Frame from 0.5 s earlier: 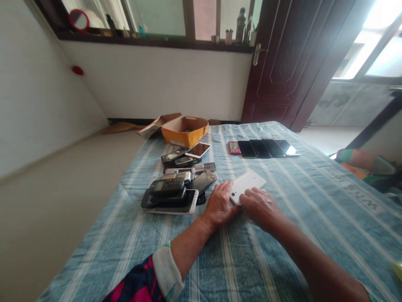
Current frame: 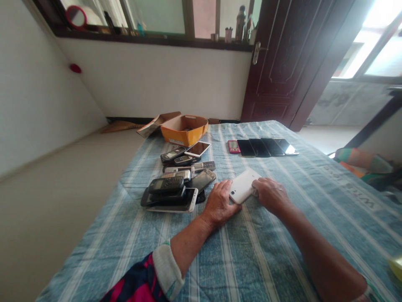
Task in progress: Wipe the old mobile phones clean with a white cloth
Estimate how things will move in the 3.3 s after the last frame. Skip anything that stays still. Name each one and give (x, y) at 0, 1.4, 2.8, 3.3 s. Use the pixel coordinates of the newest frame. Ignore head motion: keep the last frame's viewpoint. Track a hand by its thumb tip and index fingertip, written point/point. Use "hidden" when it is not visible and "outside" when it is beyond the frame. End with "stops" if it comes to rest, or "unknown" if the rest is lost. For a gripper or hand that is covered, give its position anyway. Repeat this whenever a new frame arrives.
crumpled white cloth: (254, 190) (243, 200) hidden hidden
left hand: (238, 206)/(236, 182) (241, 205)/(236, 182) (237, 210)/(233, 178) (235, 206)/(226, 172)
right hand: (260, 188)/(255, 192) (249, 198)/(247, 203) (235, 199)/(232, 199) (230, 195)/(228, 196)

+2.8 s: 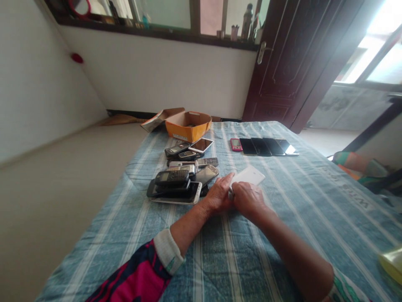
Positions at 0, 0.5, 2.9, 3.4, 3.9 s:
left hand: (239, 204)/(235, 174) (237, 201)/(229, 167) unknown
right hand: (237, 193)/(234, 194) (232, 190)/(230, 191) (234, 182)/(234, 186) stops

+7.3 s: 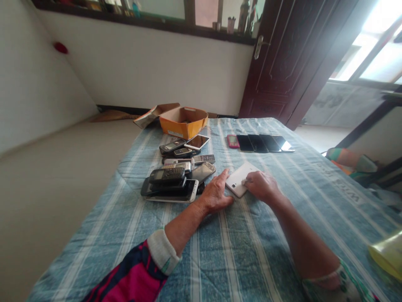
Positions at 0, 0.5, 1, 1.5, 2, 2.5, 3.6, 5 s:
crumpled white cloth: (244, 182) (242, 182) (241, 188) (240, 187) (244, 180) (242, 183) (248, 178) (233, 163)
right hand: (246, 184)/(246, 187) (244, 183)/(244, 187) (245, 187)/(245, 191) (245, 186)/(245, 190) (246, 183)/(247, 186) (245, 184)/(245, 187) (252, 180)/(247, 185) (224, 178)/(223, 179)

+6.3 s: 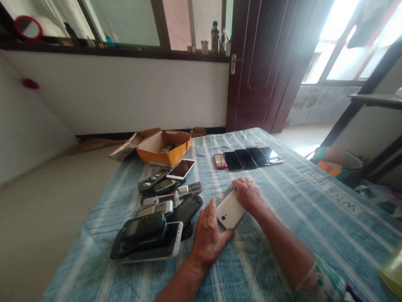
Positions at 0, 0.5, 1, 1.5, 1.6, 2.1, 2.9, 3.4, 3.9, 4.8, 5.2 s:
crumpled white cloth: hidden (234, 186) (235, 185) (237, 185) (239, 186) (239, 184) (240, 184) (249, 193) (240, 196) (241, 190) (246, 190)
left hand: (227, 228)/(216, 198) (227, 227)/(217, 197) (228, 227)/(219, 198) (229, 229)/(221, 201) (229, 230)/(221, 201) (229, 231)/(221, 202) (229, 231)/(222, 203) (230, 230)/(224, 206) stops
right hand: (239, 187)/(234, 189) (226, 198)/(225, 202) (239, 186)/(234, 188) (241, 187)/(237, 189) (244, 189)/(240, 191) (243, 185)/(239, 188) (243, 185)/(240, 187) (251, 195)/(247, 197) (237, 211)/(229, 210) (238, 201)/(230, 200) (243, 200)/(233, 197)

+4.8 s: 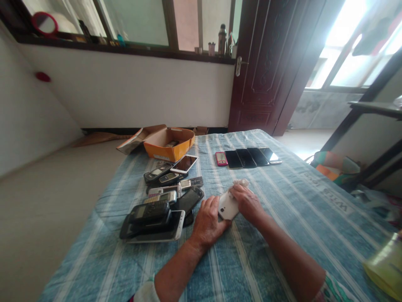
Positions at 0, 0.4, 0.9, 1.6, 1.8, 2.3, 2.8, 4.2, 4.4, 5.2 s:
white smartphone: (231, 204) (230, 204) (238, 196) (238, 195) (237, 195) (231, 200) (233, 199) (232, 200) (231, 202) (232, 198)
crumpled white cloth: (240, 186) (244, 186) (228, 197) (228, 197) (228, 198) (242, 197) (237, 205) (243, 200) (246, 196) (237, 202)
right hand: (237, 196)/(228, 195) (241, 195)/(231, 192) (223, 212)/(218, 210) (225, 211)/(216, 210) (227, 209)/(220, 210) (242, 209)/(230, 203) (235, 219)/(225, 211) (241, 213)/(229, 204) (245, 207)/(234, 199) (235, 214)/(224, 208)

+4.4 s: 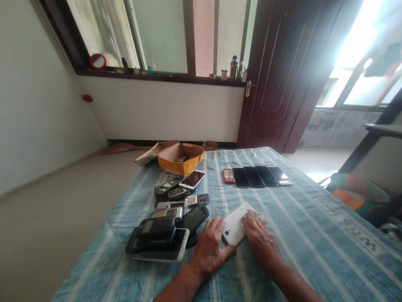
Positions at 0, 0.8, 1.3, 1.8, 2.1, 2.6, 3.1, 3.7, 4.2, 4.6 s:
crumpled white cloth: (254, 218) (245, 224) (246, 224) (259, 215) (241, 228) (247, 223) (257, 216) (259, 215) (251, 221) (245, 231)
right hand: (254, 231)/(241, 221) (242, 237)/(231, 230) (245, 237)/(233, 229) (257, 226)/(246, 219) (240, 242)/(230, 234) (247, 238)/(235, 230) (257, 230)/(244, 221) (259, 228)/(246, 220) (250, 235)/(238, 226) (246, 246)/(233, 235)

